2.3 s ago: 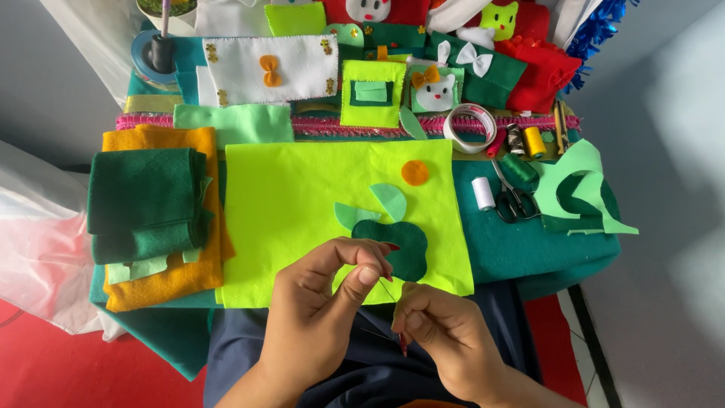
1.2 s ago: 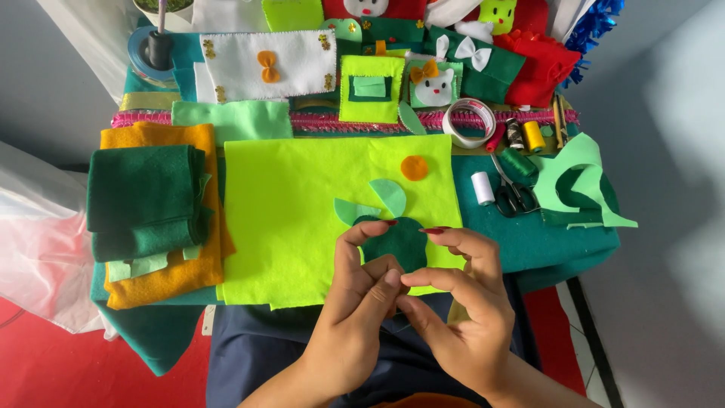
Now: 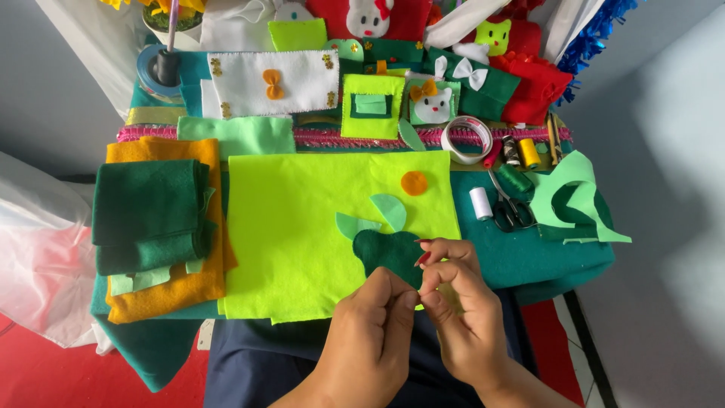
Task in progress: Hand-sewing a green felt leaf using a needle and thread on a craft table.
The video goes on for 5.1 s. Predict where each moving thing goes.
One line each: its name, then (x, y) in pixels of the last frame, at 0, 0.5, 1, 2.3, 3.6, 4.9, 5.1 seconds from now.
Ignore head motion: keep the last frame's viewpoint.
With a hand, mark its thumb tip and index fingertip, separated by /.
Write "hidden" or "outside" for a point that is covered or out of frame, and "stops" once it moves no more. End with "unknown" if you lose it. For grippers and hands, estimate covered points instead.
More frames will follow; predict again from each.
sewing needle with green thread: (418, 297) (412, 287) (432, 302) (445, 308) (443, 325) (384, 350) (380, 356)
left hand: (409, 297)/(408, 311) (409, 292)/(418, 304) (426, 297)/(430, 300) (429, 317)/(440, 325) (433, 315)/(441, 308) (350, 262)/(363, 268) (266, 237)/(271, 241)
right hand: (429, 288)/(421, 294) (430, 274)/(428, 276) (441, 299)/(437, 302) (458, 307)/(445, 316) (448, 318)/(430, 307) (389, 339)/(385, 348) (381, 352)/(380, 362)

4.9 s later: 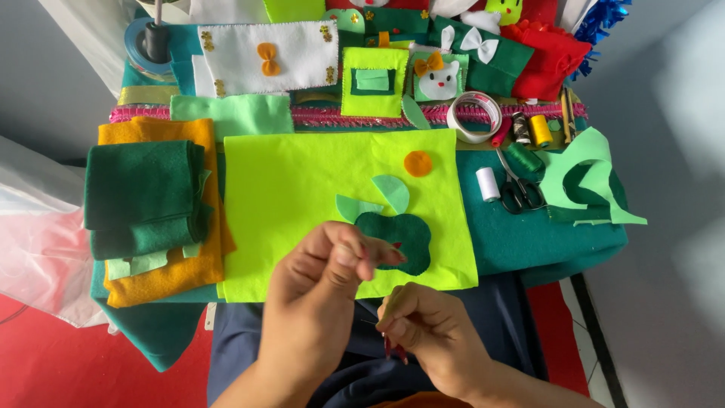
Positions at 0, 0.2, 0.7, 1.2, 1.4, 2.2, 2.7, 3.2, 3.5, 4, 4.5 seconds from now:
dark green felt leaf piece: (400, 240) (400, 240) (400, 240) (400, 240) (400, 240) (400, 240) (409, 243) (419, 246) (442, 285) (436, 279) (405, 268)
sewing needle with green thread: (384, 335) (380, 340) (417, 316) (466, 346) (507, 328) hidden hidden (550, 291) (487, 311) (495, 320) (445, 343)
left hand: (347, 246)/(360, 253) (259, 220)/(263, 223) (284, 280)/(307, 225) (389, 323)/(352, 343) (338, 295)/(326, 317) (360, 263)/(361, 269) (403, 245)/(387, 215) (407, 245)/(408, 242) (429, 281)/(434, 269) (438, 294)/(428, 288) (414, 298)/(418, 296)
right hand: (388, 325)/(385, 333) (381, 337)/(380, 347) (432, 300)/(426, 307) (460, 331)/(461, 341) (525, 305)/(506, 301) unknown

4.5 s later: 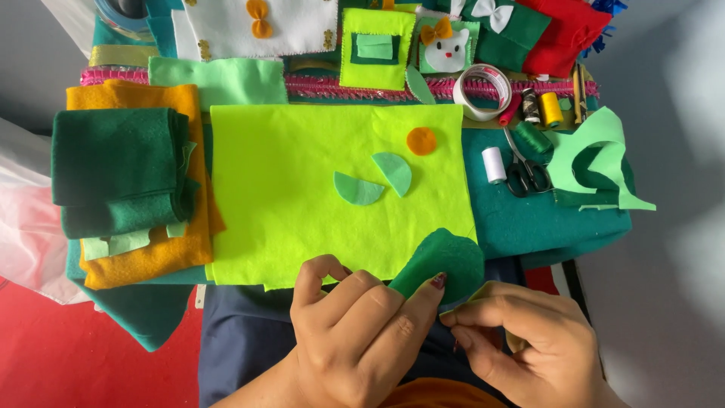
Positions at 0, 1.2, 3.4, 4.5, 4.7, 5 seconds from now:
dark green felt leaf piece: (443, 266) (464, 307) (451, 353) (458, 360) (458, 362) (462, 366)
sewing needle with green thread: (454, 334) (465, 325) hidden (469, 323) (465, 331) (469, 329)
left hand: (428, 290)/(431, 287) (455, 314)/(450, 298) (450, 331)/(447, 323) (461, 336)/(452, 326) stops
right hand: (454, 329)/(448, 324) (446, 356)/(506, 301) (722, 197)/(722, 171) (491, 308)/(474, 309) (496, 320)/(472, 318) (497, 319)/(471, 322)

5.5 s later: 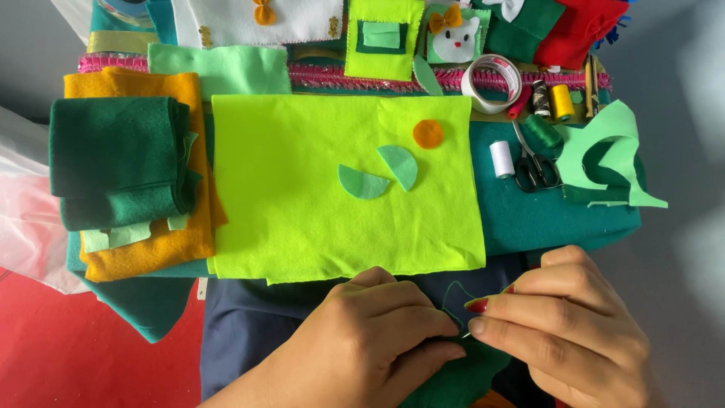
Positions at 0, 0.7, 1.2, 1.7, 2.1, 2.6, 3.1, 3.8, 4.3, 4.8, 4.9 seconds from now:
dark green felt leaf piece: (464, 372) (463, 364) (463, 342) (457, 323) (452, 324) (450, 332) (450, 332) (446, 309) (451, 289) (448, 283) (448, 283)
sewing needle with green thread: (468, 334) (477, 317) (530, 329) (521, 340) (570, 370) (567, 370) (563, 371) (488, 342) (444, 324) (445, 311) (447, 311)
left hand: (465, 347)/(456, 333) (463, 337)/(459, 320) (458, 318)/(452, 317) (449, 308)/(444, 302) (449, 310)/(444, 300) (460, 326)/(446, 303) (453, 317)/(445, 307) (432, 292)/(431, 289) stops
right hand: (499, 325)/(470, 322) (507, 298)/(476, 295) (535, 303)/(518, 303) (536, 328)/(519, 326) (479, 317)/(538, 337) (478, 316)/(540, 341) (474, 318)/(539, 342) (667, 290)/(617, 263) (452, 341)/(444, 326) (449, 331)/(447, 326) (450, 330)/(449, 331)

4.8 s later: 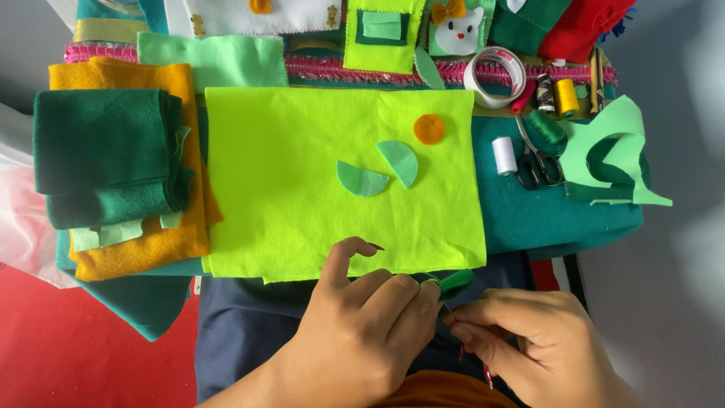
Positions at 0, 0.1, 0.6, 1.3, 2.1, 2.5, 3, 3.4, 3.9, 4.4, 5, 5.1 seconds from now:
dark green felt leaf piece: (451, 283) (452, 283) (453, 285) (459, 284) (461, 343) (448, 350) (442, 352) (430, 327) (407, 281) (398, 303) (397, 323) (395, 334)
sewing needle with green thread: (447, 311) (449, 311) (448, 313) (450, 304) (447, 320) (444, 295) (452, 276) hidden hidden hidden hidden hidden
left hand: (433, 297)/(430, 294) (432, 297)/(430, 293) (435, 295)/(429, 294) (432, 286)/(429, 288) (446, 333)/(441, 332) (434, 324)/(439, 320) (431, 317)/(424, 326) (411, 281)/(411, 294) (395, 250)/(400, 259) (388, 269)/(394, 273) (386, 277)/(395, 288) (388, 287)/(397, 299)
right hand: (452, 331)/(449, 326) (452, 330)/(451, 330) (451, 328)/(451, 335) (454, 321)/(451, 324) (437, 391)/(493, 332) (507, 257)/(438, 248) (455, 285)/(450, 295) (514, 241)/(490, 224) (431, 313)/(447, 322) (481, 310)/(493, 324) (474, 322)/(477, 304) (486, 314)/(464, 288)

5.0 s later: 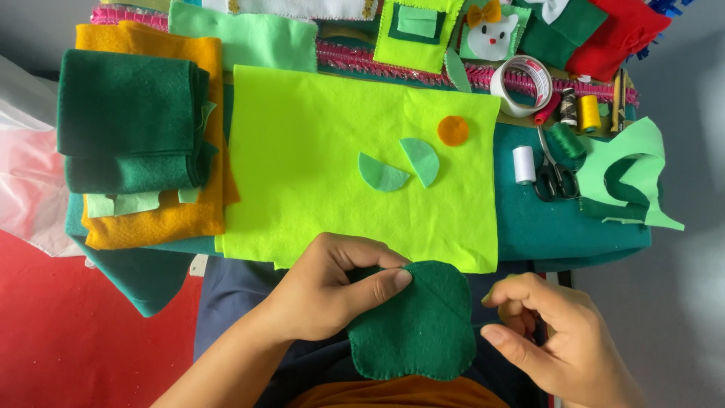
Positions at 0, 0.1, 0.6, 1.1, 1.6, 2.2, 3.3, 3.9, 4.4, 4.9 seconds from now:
dark green felt leaf piece: (415, 323) (412, 333) (416, 357) (404, 362) (396, 341) (403, 294) (419, 270) stops
sewing needle with green thread: hidden hidden hidden hidden hidden (572, 323) (461, 307) stops
left hand: (408, 276)/(414, 288) (409, 285)/(415, 298) (421, 317)/(429, 324) (415, 331)/(421, 324) (405, 312)/(408, 311) (400, 276)/(404, 270) (407, 295)/(419, 293) (413, 293)/(417, 300) (413, 299)/(420, 305) (412, 303)/(421, 304)
right hand: (486, 329)/(489, 311) (502, 321)/(477, 294) (472, 297)/(424, 295) (532, 253)/(538, 258) (626, 231)/(645, 201) (667, 403)/(655, 382) (470, 329)/(454, 328) (474, 333)/(460, 335) (474, 330)/(459, 336) (473, 327)/(459, 333)

